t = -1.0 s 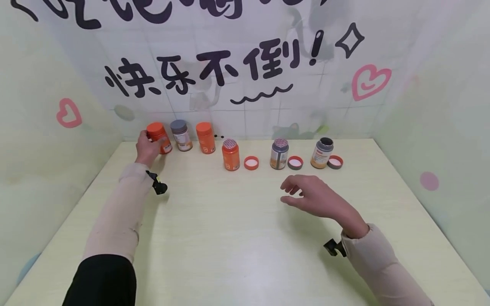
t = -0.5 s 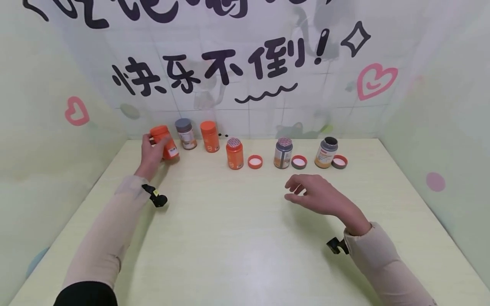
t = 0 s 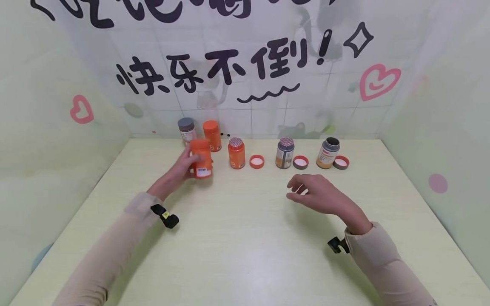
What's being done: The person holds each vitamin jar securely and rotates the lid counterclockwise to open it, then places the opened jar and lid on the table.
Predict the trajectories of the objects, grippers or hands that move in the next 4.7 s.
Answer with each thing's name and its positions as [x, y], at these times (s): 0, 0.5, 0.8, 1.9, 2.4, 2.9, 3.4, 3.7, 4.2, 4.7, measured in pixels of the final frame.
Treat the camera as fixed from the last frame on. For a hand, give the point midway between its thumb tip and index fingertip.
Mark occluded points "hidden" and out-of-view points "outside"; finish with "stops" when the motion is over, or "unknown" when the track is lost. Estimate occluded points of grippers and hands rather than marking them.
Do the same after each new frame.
orange vitamin jar: [202, 162] [247, 190] [263, 199] [276, 203] stops
orange jar lid: [200, 144] [253, 173] [274, 182] [286, 190] [285, 191] [285, 190] [285, 191] stops
left hand: [196, 150] [250, 185] [268, 193] [278, 207] stops
right hand: [282, 193] [281, 192] [273, 186] [278, 196] [276, 198] [275, 199] [276, 199] [279, 199] [279, 201] [282, 202]

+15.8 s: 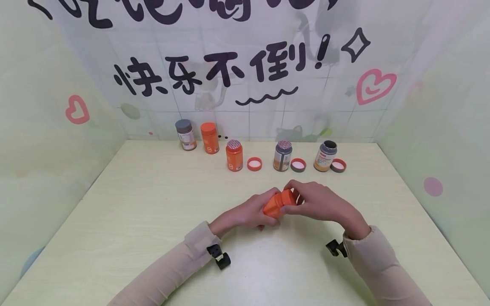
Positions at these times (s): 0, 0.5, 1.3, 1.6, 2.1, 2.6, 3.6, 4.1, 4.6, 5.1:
orange vitamin jar: [274, 206] [275, 205] [281, 204] [287, 201] [301, 189] [327, 180] [340, 180] stops
orange jar lid: [288, 198] [290, 198] [319, 179] [336, 171] [356, 165] [364, 165] [368, 168] [363, 177] [354, 187] [353, 188]
left hand: [275, 212] [274, 212] [278, 213] [285, 210] [297, 190] [321, 179] [335, 180] [329, 181] [298, 176] [242, 167]
right hand: [276, 203] [279, 205] [304, 182] [322, 172] [342, 165] [350, 165] [355, 168] [350, 177] [342, 187] [341, 188]

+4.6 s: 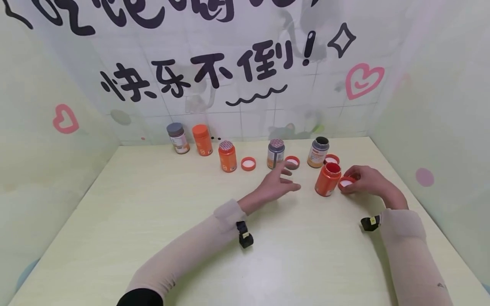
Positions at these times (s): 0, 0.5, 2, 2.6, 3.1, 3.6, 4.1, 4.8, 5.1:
gray vitamin jar with white label: [179, 141] [179, 141] [179, 141] [179, 140] [179, 149] [192, 166] [217, 181] [251, 197] [263, 201]
gray jar lid: [175, 128] [175, 128] [175, 128] [175, 128] [173, 134] [189, 149] [216, 165] [256, 182] [271, 191]
left hand: [291, 175] [234, 168] [167, 140] [172, 137] [172, 141] [187, 158] [215, 171] [254, 192] [264, 204]
right hand: [335, 183] [335, 184] [291, 200] [282, 207] [280, 208] [279, 208] [279, 207] [270, 192] [266, 191]

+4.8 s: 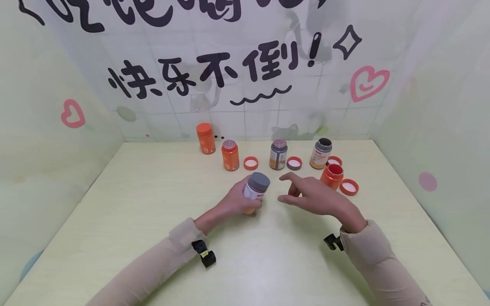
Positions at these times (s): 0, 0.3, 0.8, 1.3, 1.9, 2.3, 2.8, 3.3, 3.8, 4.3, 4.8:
gray vitamin jar with white label: [253, 196] [265, 200] [269, 202] [272, 204] stops
gray jar lid: [259, 181] [273, 190] [280, 192] [281, 192] [281, 192] [280, 191] [280, 192] [279, 193] [281, 194] [284, 198] [284, 199]
left hand: [256, 191] [266, 203] [272, 208] stops
right hand: [273, 191] [269, 190] [268, 194] [271, 196] [271, 198] [271, 198] [269, 199] [271, 199] [271, 201] stops

